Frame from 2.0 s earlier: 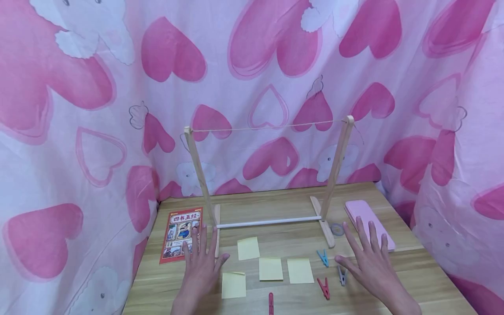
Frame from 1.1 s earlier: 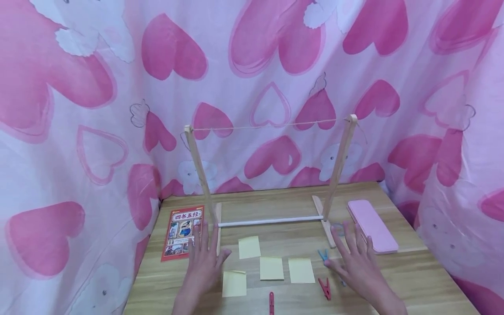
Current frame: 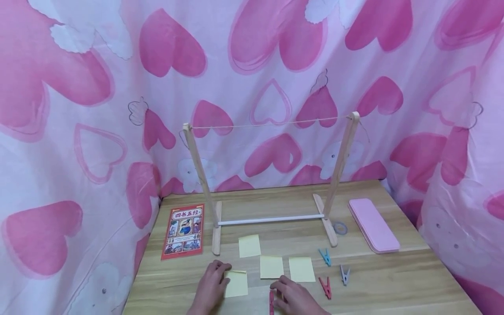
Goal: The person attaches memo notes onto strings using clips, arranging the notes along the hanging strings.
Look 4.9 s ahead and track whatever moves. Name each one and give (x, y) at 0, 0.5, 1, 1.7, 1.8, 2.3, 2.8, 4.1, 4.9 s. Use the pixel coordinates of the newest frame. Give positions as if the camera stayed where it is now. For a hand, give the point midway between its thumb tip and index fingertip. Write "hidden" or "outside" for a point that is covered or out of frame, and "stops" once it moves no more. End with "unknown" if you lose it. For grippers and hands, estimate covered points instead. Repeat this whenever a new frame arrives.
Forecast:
yellow memo note: (236, 283) (237, 284) (239, 266) (236, 210) (235, 199) (236, 167) (231, 150) (226, 140) (224, 142)
red clothespin: (272, 302) (266, 303) (276, 274) (273, 237) (273, 229) (270, 178) (251, 138) (229, 123) (224, 126)
left hand: (231, 276) (230, 278) (235, 256) (226, 201) (225, 191) (226, 155) (218, 138) (211, 129) (211, 127)
right hand: (272, 300) (270, 304) (280, 274) (277, 235) (277, 224) (277, 172) (257, 129) (230, 114) (223, 116)

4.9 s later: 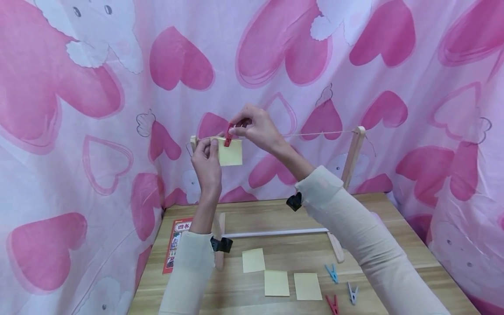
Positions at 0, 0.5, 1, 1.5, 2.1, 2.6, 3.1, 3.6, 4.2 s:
blue clothespin: (332, 274) (332, 274) (332, 274) (332, 274) (332, 274) (332, 274) (331, 269) (330, 264) (331, 259)
left hand: (217, 138) (216, 142) (214, 152) (223, 183) (244, 247) (250, 256) (252, 259) (252, 260) (258, 250)
right hand: (230, 127) (230, 132) (235, 131) (264, 139) (321, 228) (334, 260) (330, 267) (329, 271) (327, 258)

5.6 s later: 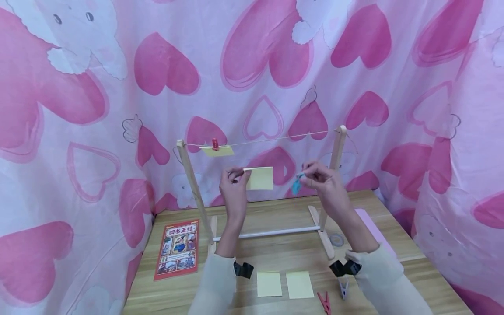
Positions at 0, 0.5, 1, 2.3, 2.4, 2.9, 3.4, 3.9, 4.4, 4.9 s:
yellow memo note: (259, 179) (258, 167) (255, 160) (254, 154) (254, 154) (253, 155) (255, 156) (257, 158) (256, 153) (256, 153)
blue clothespin: (297, 185) (283, 149) (267, 137) (251, 137) (251, 136) (250, 138) (251, 138) (254, 140) (254, 145) (254, 145)
left hand: (247, 171) (244, 159) (240, 154) (236, 148) (235, 148) (235, 148) (240, 151) (241, 155) (238, 175) (248, 229)
right hand: (301, 178) (289, 138) (271, 128) (250, 130) (249, 131) (248, 132) (251, 133) (253, 136) (259, 134) (283, 168)

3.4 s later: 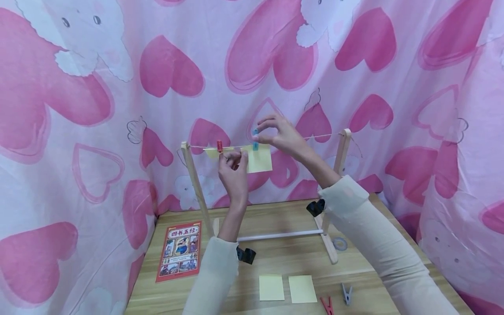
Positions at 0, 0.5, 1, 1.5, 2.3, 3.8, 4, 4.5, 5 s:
yellow memo note: (258, 158) (263, 161) (269, 151) stops
yellow memo note: (272, 288) (272, 288) (272, 288) (272, 288) (272, 288) (277, 267) (284, 248) (291, 209) (304, 171)
red clothespin: (328, 305) (328, 305) (328, 305) (328, 305) (328, 305) (338, 277) (337, 258) (343, 215) (328, 159)
left hand: (244, 153) (245, 157) (241, 177) (251, 231) (265, 279) (268, 255) (273, 238) (276, 201) (285, 162)
right hand: (255, 135) (257, 139) (262, 137) (287, 171) (327, 297) (332, 281) (334, 263) (344, 212) (327, 151)

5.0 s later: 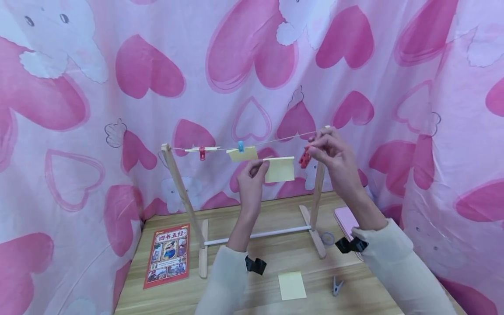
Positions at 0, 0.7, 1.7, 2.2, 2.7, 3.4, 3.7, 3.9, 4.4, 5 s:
yellow memo note: (280, 170) (278, 156) (276, 152) (275, 153) (274, 156) (273, 134) stops
red clothespin: (306, 157) (282, 136) (273, 135) (272, 136) (273, 137) (274, 151) stops
left hand: (269, 161) (265, 149) (262, 145) (262, 144) (263, 148) (262, 165) (262, 177) (268, 198) (275, 258) (282, 269)
right hand: (308, 149) (283, 125) (271, 128) (270, 129) (272, 131) (281, 132) (298, 140) (313, 161) (338, 236) (345, 274)

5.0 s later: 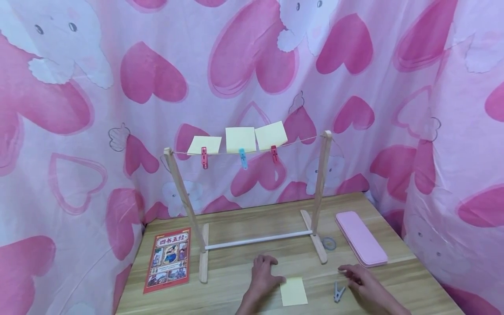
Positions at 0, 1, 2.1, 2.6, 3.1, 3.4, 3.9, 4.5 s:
yellow memo note: (294, 291) (294, 287) (290, 290) (290, 290) (290, 289) (292, 259) (305, 193) (306, 167)
gray clothespin: (339, 292) (340, 293) (344, 281) (342, 277) (343, 272) (343, 248) (336, 191) (312, 145)
left hand: (283, 274) (287, 284) (286, 279) (286, 279) (286, 276) (284, 246) (292, 182) (291, 161)
right hand: (347, 279) (349, 296) (353, 283) (350, 278) (350, 270) (350, 249) (345, 188) (321, 146)

